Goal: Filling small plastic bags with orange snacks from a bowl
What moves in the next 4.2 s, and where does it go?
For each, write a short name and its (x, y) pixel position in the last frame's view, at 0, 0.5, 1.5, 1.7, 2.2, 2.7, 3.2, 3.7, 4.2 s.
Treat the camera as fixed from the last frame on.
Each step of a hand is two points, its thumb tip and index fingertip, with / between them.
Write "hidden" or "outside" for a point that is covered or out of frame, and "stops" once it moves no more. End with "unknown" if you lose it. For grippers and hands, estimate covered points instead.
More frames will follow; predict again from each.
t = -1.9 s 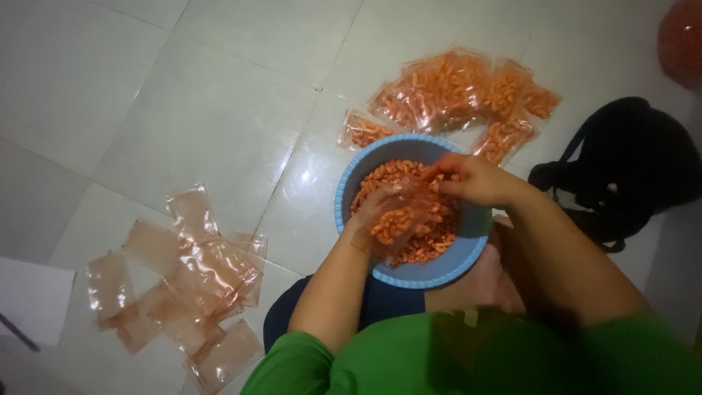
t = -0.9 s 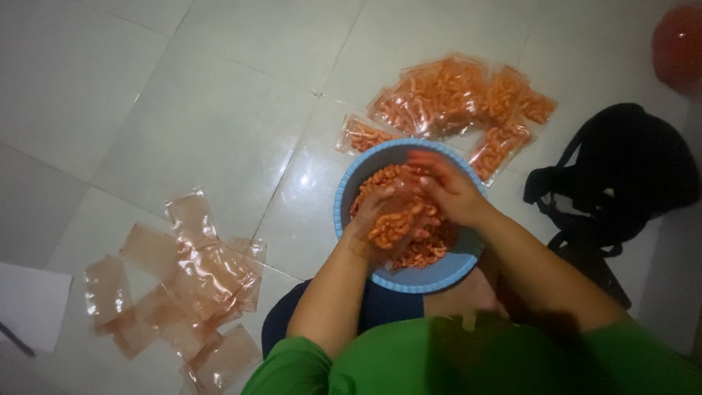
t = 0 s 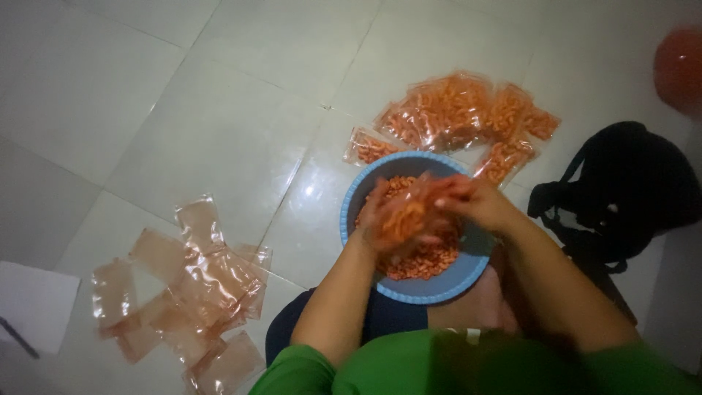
small clear plastic bag of orange snacks: (408, 216) (417, 190) (419, 189) (422, 190) (416, 188) (411, 187) (412, 189) (431, 230) (428, 229)
left hand: (378, 171)/(425, 188) (411, 191)/(408, 178) (409, 192)/(410, 179) (414, 196)/(413, 175) (410, 193)/(404, 187) (412, 189)/(402, 182) (418, 185)/(405, 184) (425, 222)/(429, 210) (435, 223)/(436, 207)
right hand: (430, 201)/(428, 198) (452, 187)/(451, 166) (462, 171)/(474, 165) (457, 171)/(473, 161) (447, 186)/(448, 175) (438, 204)/(437, 174) (430, 202)/(426, 184) (449, 221)/(432, 208) (441, 223)/(430, 213)

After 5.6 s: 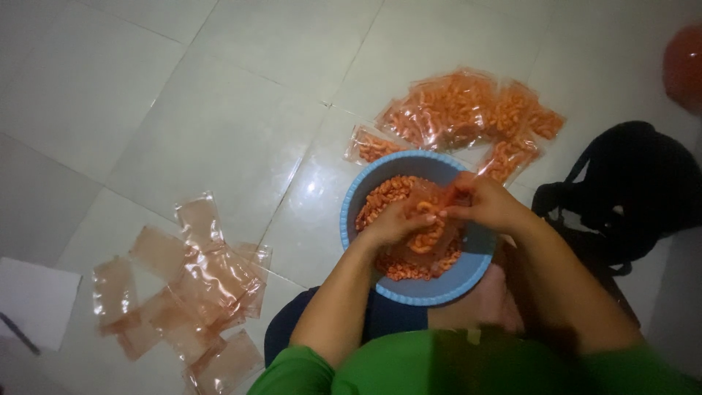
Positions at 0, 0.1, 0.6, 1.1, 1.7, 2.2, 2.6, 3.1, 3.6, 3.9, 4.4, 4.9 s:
small clear plastic bag of orange snacks: (428, 226) (428, 225) (424, 227) (424, 222) (423, 223) (423, 228) (415, 222) (432, 238) (415, 214) (407, 210) (415, 219) (411, 213)
left hand: (441, 219)/(439, 209) (438, 218)/(434, 204) (439, 226)/(437, 205) (447, 223)/(442, 195) (437, 212)/(432, 199) (437, 213)/(428, 204) (424, 201)/(417, 195) (436, 217)/(429, 201) (419, 207)/(408, 184) (412, 210)/(398, 185) (421, 215)/(415, 193) (415, 218)/(410, 191)
right hand: (442, 213)/(442, 204) (439, 215)/(437, 195) (437, 217)/(441, 211) (437, 214)/(455, 218) (433, 205)/(440, 191) (432, 209)/(432, 196) (441, 247)/(441, 237) (439, 270)/(433, 254) (434, 258)/(434, 246) (436, 228)/(437, 216) (431, 202)/(433, 185) (441, 194)/(442, 180)

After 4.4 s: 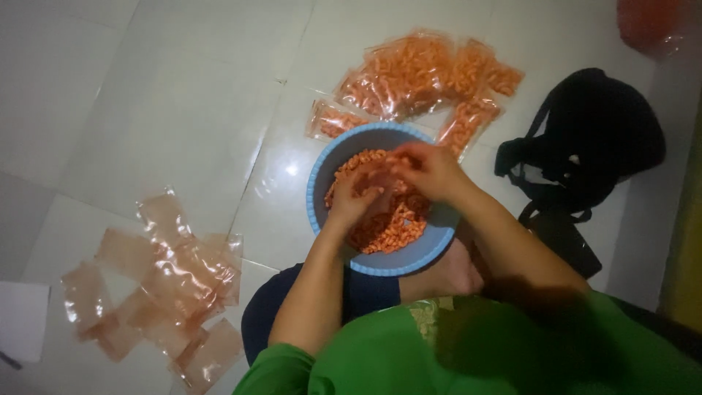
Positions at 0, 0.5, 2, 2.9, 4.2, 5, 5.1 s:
left hand: (386, 187)/(378, 165) (381, 189)/(373, 163) (389, 186)/(381, 169) (391, 190)/(382, 171) (383, 184)/(379, 173) (365, 165)/(375, 168) (366, 169)/(375, 167)
right hand: (391, 172)/(393, 155) (400, 163)/(400, 148) (395, 126)/(381, 120) (399, 170)/(381, 165) (517, 103)/(524, 100) (385, 172)/(384, 159) (386, 174)/(388, 161)

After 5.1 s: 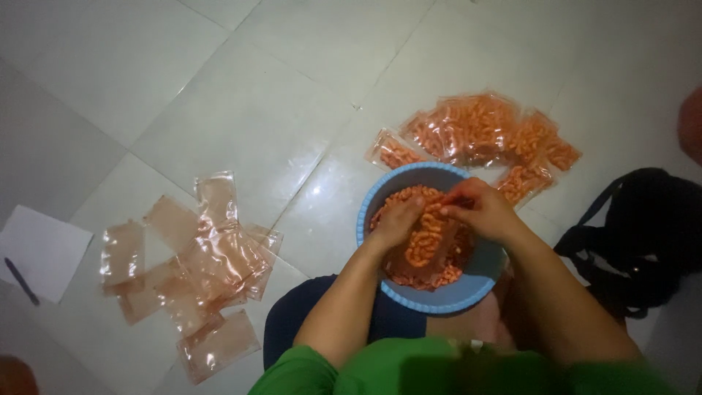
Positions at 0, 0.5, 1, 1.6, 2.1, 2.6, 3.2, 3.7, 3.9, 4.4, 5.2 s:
small clear plastic bag of orange snacks: (426, 234) (430, 235) (440, 224) (441, 216) (436, 216) (431, 220) (424, 222) (434, 229) (434, 229) (427, 234) (431, 227)
pinch of orange snack pieces: hidden hidden hidden hidden hidden (469, 214) (476, 188) (472, 192) (466, 189) (455, 199) (470, 187)
left hand: (423, 202)/(429, 203) (430, 199)/(439, 206) (447, 235)/(440, 213) (440, 220)/(437, 208) (435, 219)/(431, 210) (444, 212)/(437, 207) (431, 220)/(426, 207) (443, 235)/(431, 228) (441, 240)/(420, 234) (441, 228)/(432, 219) (438, 225)/(427, 219)
right hand: (444, 211)/(447, 200) (447, 215)/(447, 205) (456, 210)/(453, 194) (437, 228)/(429, 223) (421, 238)/(412, 228) (471, 209)/(470, 209) (484, 188)/(481, 180) (460, 207)/(457, 200) (450, 201)/(446, 191) (442, 202)/(444, 192) (468, 192)/(460, 176)

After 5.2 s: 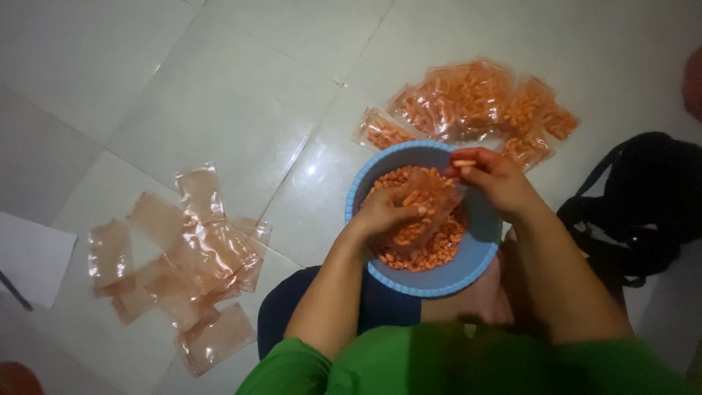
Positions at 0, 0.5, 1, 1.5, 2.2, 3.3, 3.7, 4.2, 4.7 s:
small clear plastic bag of orange snacks: (422, 208) (420, 210) (420, 207) (420, 207) (417, 216) (414, 225) (414, 228) (433, 213) (435, 211)
pinch of orange snack pieces: (462, 165) (443, 177) hidden hidden hidden hidden hidden hidden hidden
left hand: (429, 208)/(418, 201) (429, 211)/(421, 198) (427, 200)/(416, 202) (429, 199)/(421, 195) (415, 187)/(420, 188) (418, 188)/(426, 187) (416, 188)/(422, 189) (431, 225)/(429, 183) (438, 221)/(429, 208)
right hand: (459, 170)/(451, 153) (444, 181)/(442, 171) (443, 180)/(444, 157) (441, 178)/(446, 169) (437, 196)/(439, 187) (425, 211)/(429, 202) (427, 214)/(423, 200) (443, 212)/(440, 193) (454, 210)/(454, 204)

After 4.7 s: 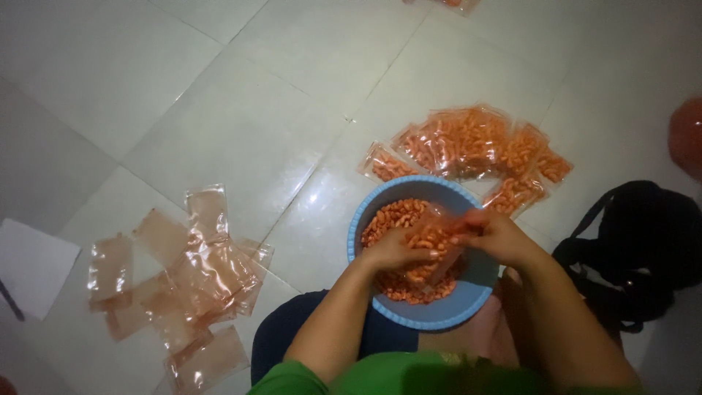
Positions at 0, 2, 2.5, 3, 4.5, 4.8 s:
small clear plastic bag of orange snacks: (434, 242) (424, 225) (418, 229) (421, 231) (414, 232) (413, 232)
left hand: (437, 253)/(429, 240) (434, 222)/(423, 214) (427, 218)/(418, 216) (429, 222)/(419, 221) (421, 226)/(419, 210) (420, 226)/(418, 210)
right hand: (453, 243)/(452, 237) (589, 283)/(597, 272) unknown

